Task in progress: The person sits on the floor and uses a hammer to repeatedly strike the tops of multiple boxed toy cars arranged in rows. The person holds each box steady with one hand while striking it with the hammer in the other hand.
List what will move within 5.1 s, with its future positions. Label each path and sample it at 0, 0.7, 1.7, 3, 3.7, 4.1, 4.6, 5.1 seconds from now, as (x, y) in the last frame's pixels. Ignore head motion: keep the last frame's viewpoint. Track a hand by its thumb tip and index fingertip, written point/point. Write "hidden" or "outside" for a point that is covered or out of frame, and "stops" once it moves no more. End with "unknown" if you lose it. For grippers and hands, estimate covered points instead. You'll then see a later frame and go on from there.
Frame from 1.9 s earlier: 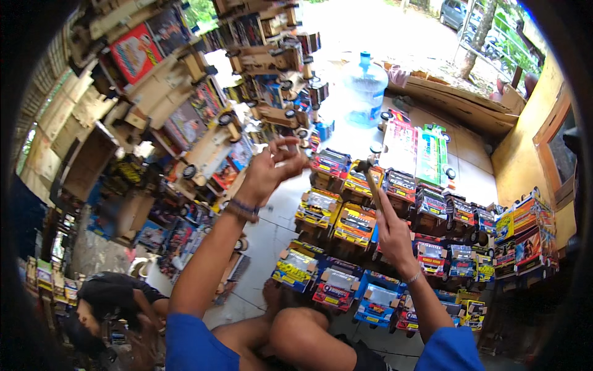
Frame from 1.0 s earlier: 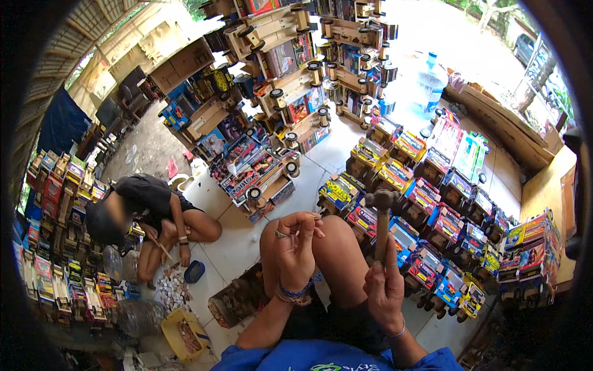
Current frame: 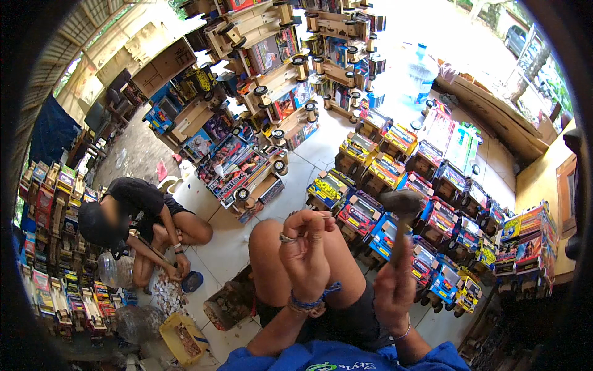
hammer with wooden handle: (400, 237) (368, 238) (398, 232) (375, 240) (381, 232) (374, 237) (412, 224) (402, 205)
small wooden mirror block: (329, 216) (341, 222) (344, 218) (346, 217) (346, 209) (344, 211) (344, 214) (349, 212)
left hand: (322, 223)/(321, 217) (327, 222)/(325, 217) (333, 221)/(331, 215) (336, 224)/(334, 212) (335, 219)/(333, 208) (336, 217)/(337, 210) (336, 220)/(335, 214) (338, 219)/(338, 203)
right hand: (382, 269)/(400, 237) (377, 271)/(387, 236) (394, 266)/(403, 230) (393, 265)/(403, 230) (386, 264)/(391, 231) (382, 268)/(385, 236) (403, 261)/(413, 226) (387, 241)/(390, 218)

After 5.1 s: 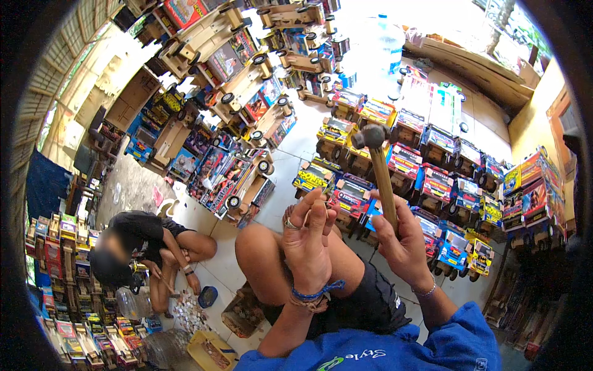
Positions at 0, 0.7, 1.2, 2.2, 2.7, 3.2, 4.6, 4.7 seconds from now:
hammer with wooden handle: (383, 181) (362, 180) (362, 151) (417, 158) (409, 156) (402, 133) (372, 90) (369, 86)
small wooden mirror block: (327, 199) (330, 218) (327, 159) (362, 101) (361, 98) (363, 99) stops
left hand: (317, 209)/(315, 193) (312, 221)/(312, 213) (317, 158)/(325, 152) (362, 97)/(362, 99) (363, 95)/(361, 97) (363, 96)/(365, 96) stops
right hand: (374, 221)/(374, 196) (343, 227)/(346, 216) (346, 187)/(348, 175) (406, 172)/(410, 172) (399, 170)/(403, 168) (397, 147)/(400, 143) (384, 108)/(372, 90) (385, 105)/(372, 86)

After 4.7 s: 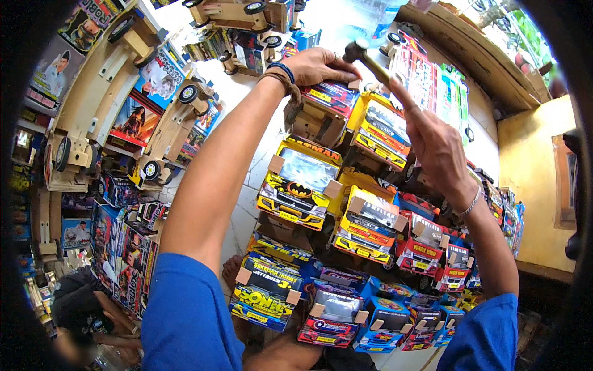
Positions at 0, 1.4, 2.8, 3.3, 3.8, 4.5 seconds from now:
hammer with wooden handle: (384, 77) (383, 91) (379, 64) (367, 64) (401, 56) outside
left hand: (356, 82)/(355, 79) (353, 83)/(353, 79) (355, 81)/(351, 79) (349, 71)/(348, 69) (293, 68)/(275, 71) outside
right hand: (407, 122)/(396, 82) (404, 131)/(387, 100) (371, 82)/(377, 85) (358, 84)/(372, 98) (378, 94)/(376, 100) outside

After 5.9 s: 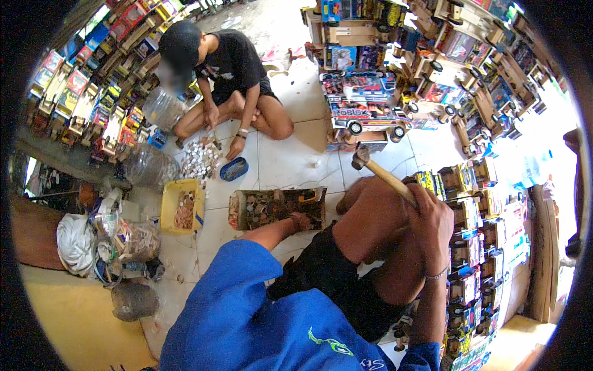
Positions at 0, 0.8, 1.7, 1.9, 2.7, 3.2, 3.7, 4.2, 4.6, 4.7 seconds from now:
hammer with wooden handle: (389, 179) (394, 191) (489, 218) (492, 236) (482, 185) (502, 175) (496, 209) (494, 206) (505, 195) (504, 192)
small wooden mirror block: hidden hidden (448, 215) (454, 239) (484, 188) (492, 170) (487, 155) stops
left hand: (312, 228)/(304, 227) (294, 221)/(295, 218) (440, 205)/(450, 203) (451, 219)/(457, 223) (464, 171)/(468, 185) (492, 167)/(488, 180) (489, 153)/(485, 154) (487, 156)/(483, 156) stops
right hand: (411, 204)/(412, 188) (414, 216)/(418, 202) (462, 235)/(464, 224) (468, 247)/(467, 242) (477, 212)/(487, 208) (494, 179)/(494, 178) (488, 212)/(486, 213) (487, 211)/(485, 212) (498, 203)/(500, 200) (499, 201)/(501, 198)

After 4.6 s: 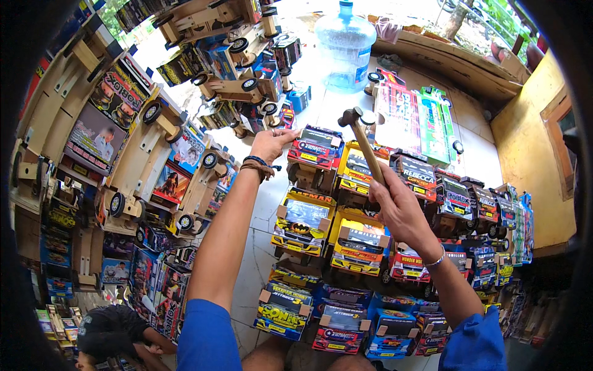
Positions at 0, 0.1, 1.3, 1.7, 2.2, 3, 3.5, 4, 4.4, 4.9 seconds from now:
hammer with wooden handle: (368, 154) (363, 153) (332, 130) (332, 149) (330, 147) (336, 127) (343, 137) (364, 131) (360, 139) (361, 142)
small wooden mirror block: hidden hidden hidden hidden hidden hidden hidden (346, 161) (349, 173) (347, 184)
left hand: (299, 131)/(295, 135) (300, 131)/(295, 134) (300, 129)/(297, 132) (299, 130)/(296, 133) (299, 129)/(296, 132) (299, 130)/(295, 131) (297, 129)/(293, 131) (358, 167)/(353, 150) (360, 180)/(358, 173) (353, 163)/(345, 196)
right hand: (374, 184)/(372, 166) (372, 179)/(369, 162) (359, 164)/(342, 135) (357, 164)/(342, 134) (355, 168)/(340, 141) (355, 161)/(343, 132) (362, 165)/(356, 136) (356, 168)/(360, 152) (361, 172)/(362, 164) (357, 169)/(356, 176)

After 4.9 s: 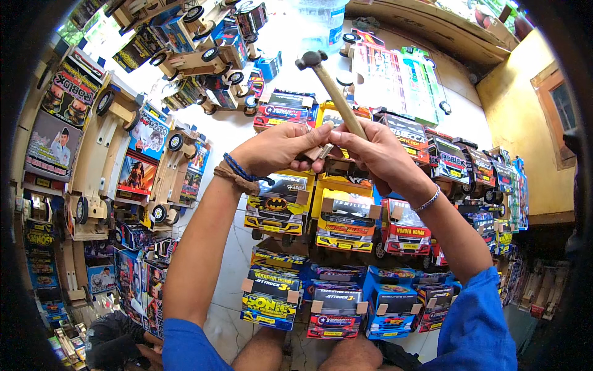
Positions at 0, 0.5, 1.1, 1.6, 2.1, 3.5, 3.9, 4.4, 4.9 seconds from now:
hammer with wooden handle: (338, 99) (363, 84) (372, 107) (408, 111) (413, 130) (375, 132) (384, 129) (383, 125) (418, 129)
small wooden mirror block: (325, 148) (335, 120) (343, 112) (328, 115) (325, 116) (327, 116) (327, 116) (327, 117) hidden
left hand: (331, 123)/(325, 163) (327, 115)/(332, 135) (331, 111)/(330, 118) (328, 110)/(317, 111) (325, 113)/(315, 109) (328, 111)/(321, 107) (329, 111)/(323, 107) (329, 110)/(323, 106) (358, 98)/(346, 107)
right hand: (336, 130)/(336, 139) (346, 119)/(348, 126) (350, 109)/(346, 121) (388, 117)/(383, 129) (397, 146)/(393, 157) (390, 172)/(389, 136) (394, 165)/(390, 134) (399, 159)/(389, 130) (406, 171)/(413, 143)

